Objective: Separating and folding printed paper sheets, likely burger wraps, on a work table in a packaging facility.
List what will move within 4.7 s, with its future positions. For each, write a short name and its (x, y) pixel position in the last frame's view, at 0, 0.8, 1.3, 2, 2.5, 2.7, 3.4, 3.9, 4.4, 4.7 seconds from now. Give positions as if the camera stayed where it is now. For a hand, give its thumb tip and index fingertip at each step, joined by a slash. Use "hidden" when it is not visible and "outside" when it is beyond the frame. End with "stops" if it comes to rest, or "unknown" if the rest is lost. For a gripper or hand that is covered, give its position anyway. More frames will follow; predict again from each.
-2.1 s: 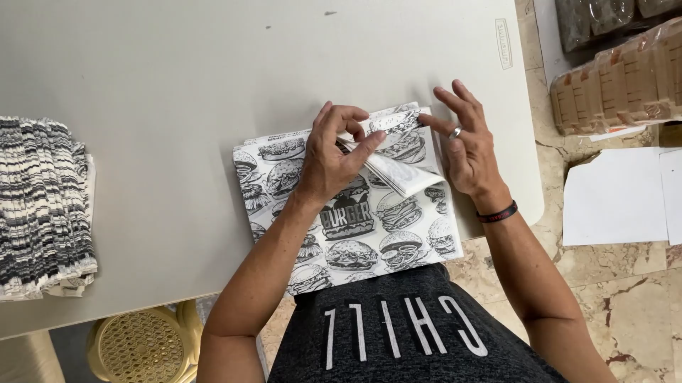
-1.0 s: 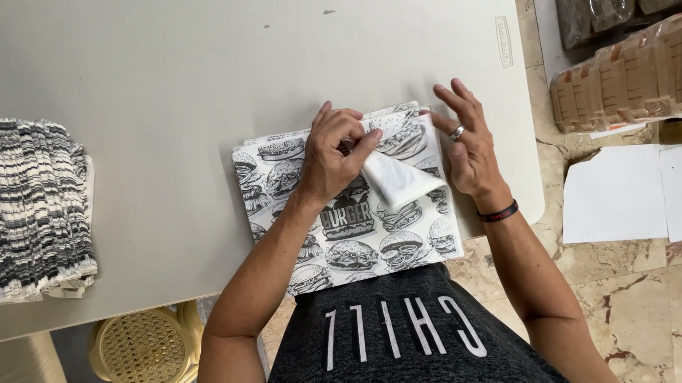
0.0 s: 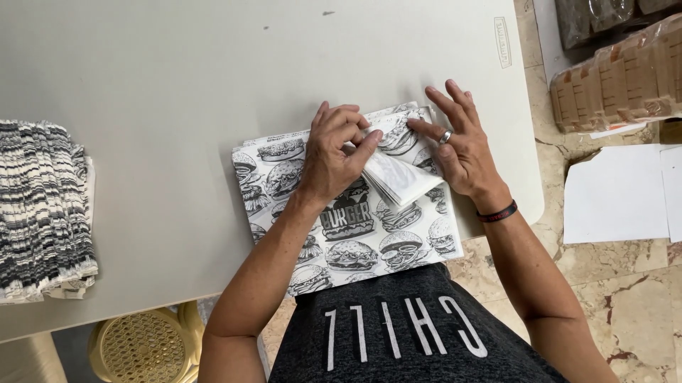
left hand: (381, 136)/(361, 154) (380, 134)/(363, 130) (376, 133)/(363, 140) (371, 129)/(359, 146) (375, 135)/(360, 149) (375, 132)/(362, 156) (379, 135)/(361, 155) (376, 132)/(362, 132) (378, 136)/(361, 153) (378, 132)/(362, 156)
right hand: (443, 150)/(409, 124) (457, 141)/(420, 119) (456, 142)/(419, 117) (452, 139)/(419, 118) (455, 140)/(421, 116) (449, 140)/(416, 121) (442, 146)/(411, 124) (452, 140)/(419, 118) (457, 141)/(422, 113) (445, 142)/(414, 121)

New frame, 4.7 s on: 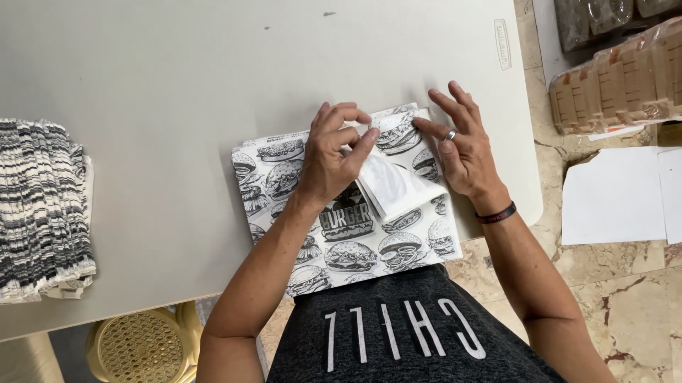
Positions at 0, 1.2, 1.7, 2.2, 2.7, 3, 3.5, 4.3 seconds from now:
left hand: (379, 133)/(362, 157) (382, 147)/(382, 133) (364, 149)/(369, 153) (366, 127)/(372, 124) (378, 134)/(365, 159) (380, 135)/(362, 157) (384, 141)/(365, 154) (378, 133)/(365, 158)
right hand: (445, 144)/(414, 122) (416, 140)/(423, 143) (420, 140)/(422, 141) (425, 171)/(403, 175) (435, 140)/(419, 115) (436, 152)/(407, 121) (435, 154)/(427, 125) (426, 144)/(417, 116)

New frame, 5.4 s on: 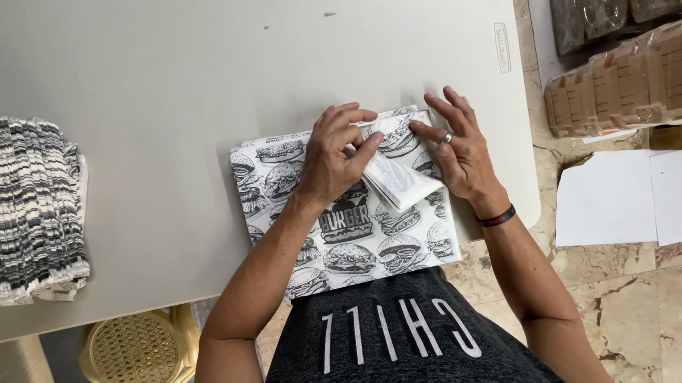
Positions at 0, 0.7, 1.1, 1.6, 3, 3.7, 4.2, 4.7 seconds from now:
left hand: (381, 135)/(361, 158) (378, 135)/(362, 158) (380, 136)/(362, 156) (372, 133)/(366, 127) (383, 150)/(386, 138) (368, 154)/(371, 152) (366, 134)/(372, 145) (382, 143)/(362, 161)
right hand: (439, 147)/(411, 125) (450, 142)/(417, 122) (451, 153)/(413, 127) (459, 138)/(426, 115) (414, 143)/(421, 145) (416, 142)/(421, 145) (445, 147)/(425, 135) (435, 150)/(413, 124)

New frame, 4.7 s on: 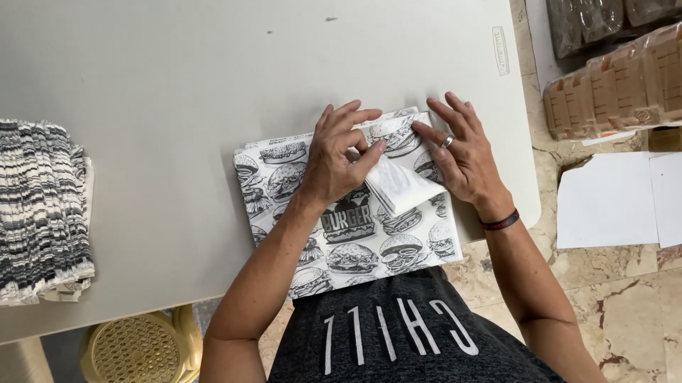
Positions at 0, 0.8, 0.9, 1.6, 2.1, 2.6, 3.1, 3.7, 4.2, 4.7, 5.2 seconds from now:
left hand: (384, 144)/(364, 161) (385, 146)/(366, 160) (385, 146)/(367, 160) (381, 139)/(368, 158) (384, 141)/(366, 158) (380, 136)/(364, 162) (384, 138)/(366, 142) (381, 137)/(361, 158) (376, 132)/(367, 150) (381, 137)/(362, 154) (382, 135)/(361, 158)
right hand: (436, 150)/(414, 125) (425, 154)/(426, 137) (419, 150)/(425, 150) (432, 141)/(424, 119) (436, 149)/(413, 123) (451, 141)/(421, 121) (463, 145)/(426, 118) (450, 150)/(415, 123) (451, 142)/(419, 122) (465, 143)/(427, 117) (447, 142)/(417, 122)

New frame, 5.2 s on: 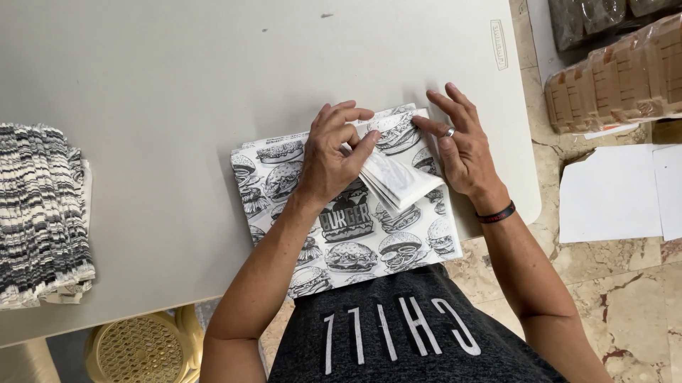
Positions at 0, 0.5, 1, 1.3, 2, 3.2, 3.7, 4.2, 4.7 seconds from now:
batch of burger-print paper sheets: (345, 211) (346, 212) (345, 213) (348, 199) (367, 207) (330, 16) (329, 15) (318, 16) (320, 14)
left hand: (379, 133)/(358, 156) (376, 139)/(368, 148) (241, 180)/(178, 134) (261, 219)/(252, 176) (235, 269)/(219, 244) (243, 43)/(250, 34) (245, 28)/(223, 11) (271, 120)/(221, 46) (263, 107)/(249, 78)
right hand: (444, 139)/(414, 119) (464, 222)/(430, 139) (430, 171)/(423, 168) (442, 160)/(437, 160) (510, 210)/(526, 189) outside outside (415, 60)/outside (419, 73)/(418, 34)

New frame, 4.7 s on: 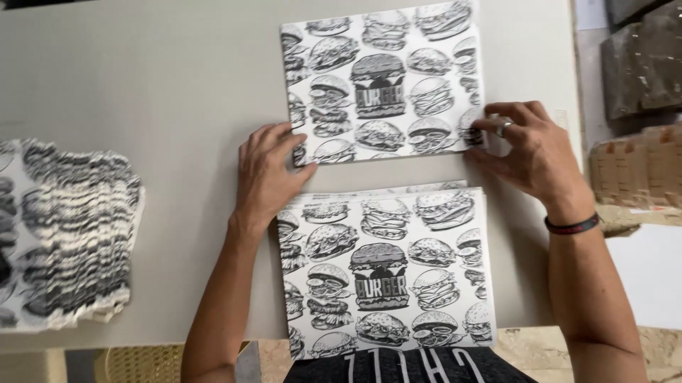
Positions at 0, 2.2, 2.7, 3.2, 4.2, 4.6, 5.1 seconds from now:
right hand: (471, 158)/(476, 122) (462, 158)/(481, 108) (463, 151)/(484, 109) (509, 176)/(503, 161) (455, 204)/(447, 191) (479, 194)/(465, 176) (466, 248)/(478, 210)

